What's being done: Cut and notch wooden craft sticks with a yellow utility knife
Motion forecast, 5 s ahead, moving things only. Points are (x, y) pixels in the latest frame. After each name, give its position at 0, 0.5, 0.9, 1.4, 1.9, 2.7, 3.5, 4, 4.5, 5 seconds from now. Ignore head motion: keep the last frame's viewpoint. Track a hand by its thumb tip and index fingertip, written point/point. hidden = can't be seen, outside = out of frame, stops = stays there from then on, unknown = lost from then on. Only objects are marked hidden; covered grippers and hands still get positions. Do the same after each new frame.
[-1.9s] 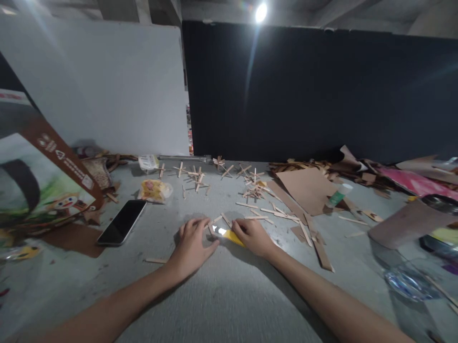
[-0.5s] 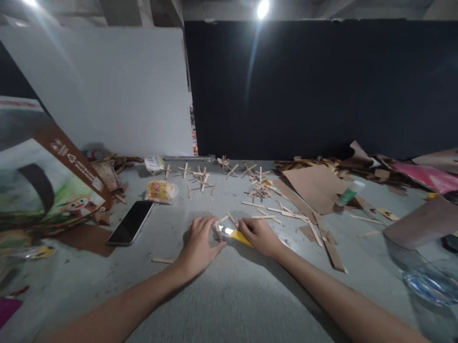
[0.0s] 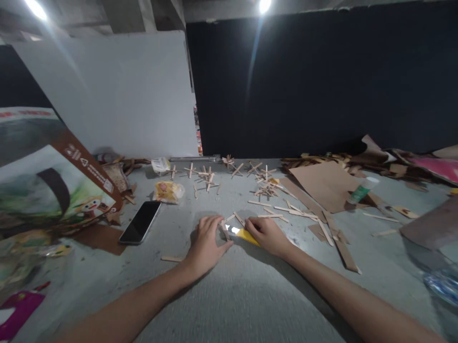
yellow utility knife: (245, 235) (243, 237) (244, 236) (242, 234) (238, 236) (236, 232) (243, 220) (249, 218) (252, 221) (252, 221)
short wooden craft stick: (225, 232) (223, 231) (220, 225) (216, 219) (214, 220) (223, 226) (227, 233) (232, 241) stops
red pencil: hidden hidden hidden (286, 247) (286, 247) (286, 247) (286, 247) (286, 247) (274, 229) (264, 214)
left hand: (226, 241)/(226, 221) (222, 239)/(229, 220) (225, 234)/(221, 213) (224, 229)/(213, 206) (222, 229)/(210, 208) (228, 238)/(221, 213) (231, 244)/(229, 223) (235, 251)/(232, 237) (234, 248)/(235, 234) (232, 247)/(234, 231)
right hand: (244, 221)/(252, 236) (243, 227)/(242, 227) (238, 238)/(234, 234) (234, 236)/(229, 228) (233, 237)/(224, 229) (235, 236)/(224, 230) (248, 219)/(242, 214) (255, 217)/(251, 205) (278, 238)/(280, 240) (268, 227)/(257, 220)

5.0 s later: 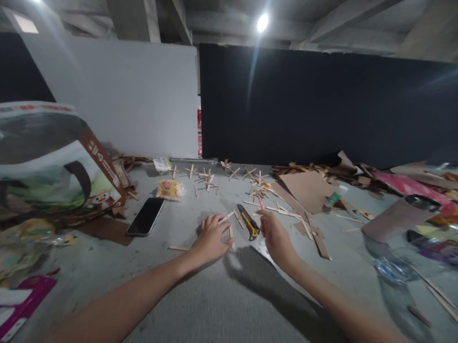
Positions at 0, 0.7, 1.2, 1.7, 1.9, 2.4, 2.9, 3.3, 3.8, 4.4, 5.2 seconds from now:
red pencil: (262, 209) (268, 237) (269, 234) (266, 233) stops
right hand: (263, 222)/(254, 217) (253, 224)/(241, 223) (247, 230)/(239, 232) (244, 231)/(240, 235) (241, 233)/(245, 238) stops

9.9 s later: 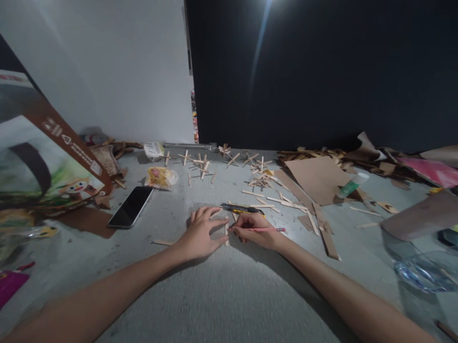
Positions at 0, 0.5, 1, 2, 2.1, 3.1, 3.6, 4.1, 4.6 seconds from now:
right hand: (229, 231)/(238, 233) (229, 232)/(238, 234) (229, 232)/(238, 235) (230, 231)/(238, 234) (229, 230)/(238, 234) (229, 232)/(238, 234) (230, 231)/(238, 233) (235, 216)/(242, 223) (235, 217)/(240, 223)

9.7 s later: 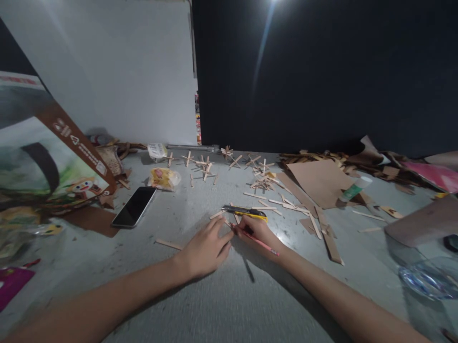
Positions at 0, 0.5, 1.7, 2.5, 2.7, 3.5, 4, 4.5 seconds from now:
red pencil: (255, 240) (259, 239) (258, 236) (259, 231) (261, 229) (259, 233) stops
left hand: (228, 243)/(237, 235) (225, 241)/(237, 235) (230, 243)/(230, 224) (225, 236)/(231, 223) (224, 237)/(233, 223) stops

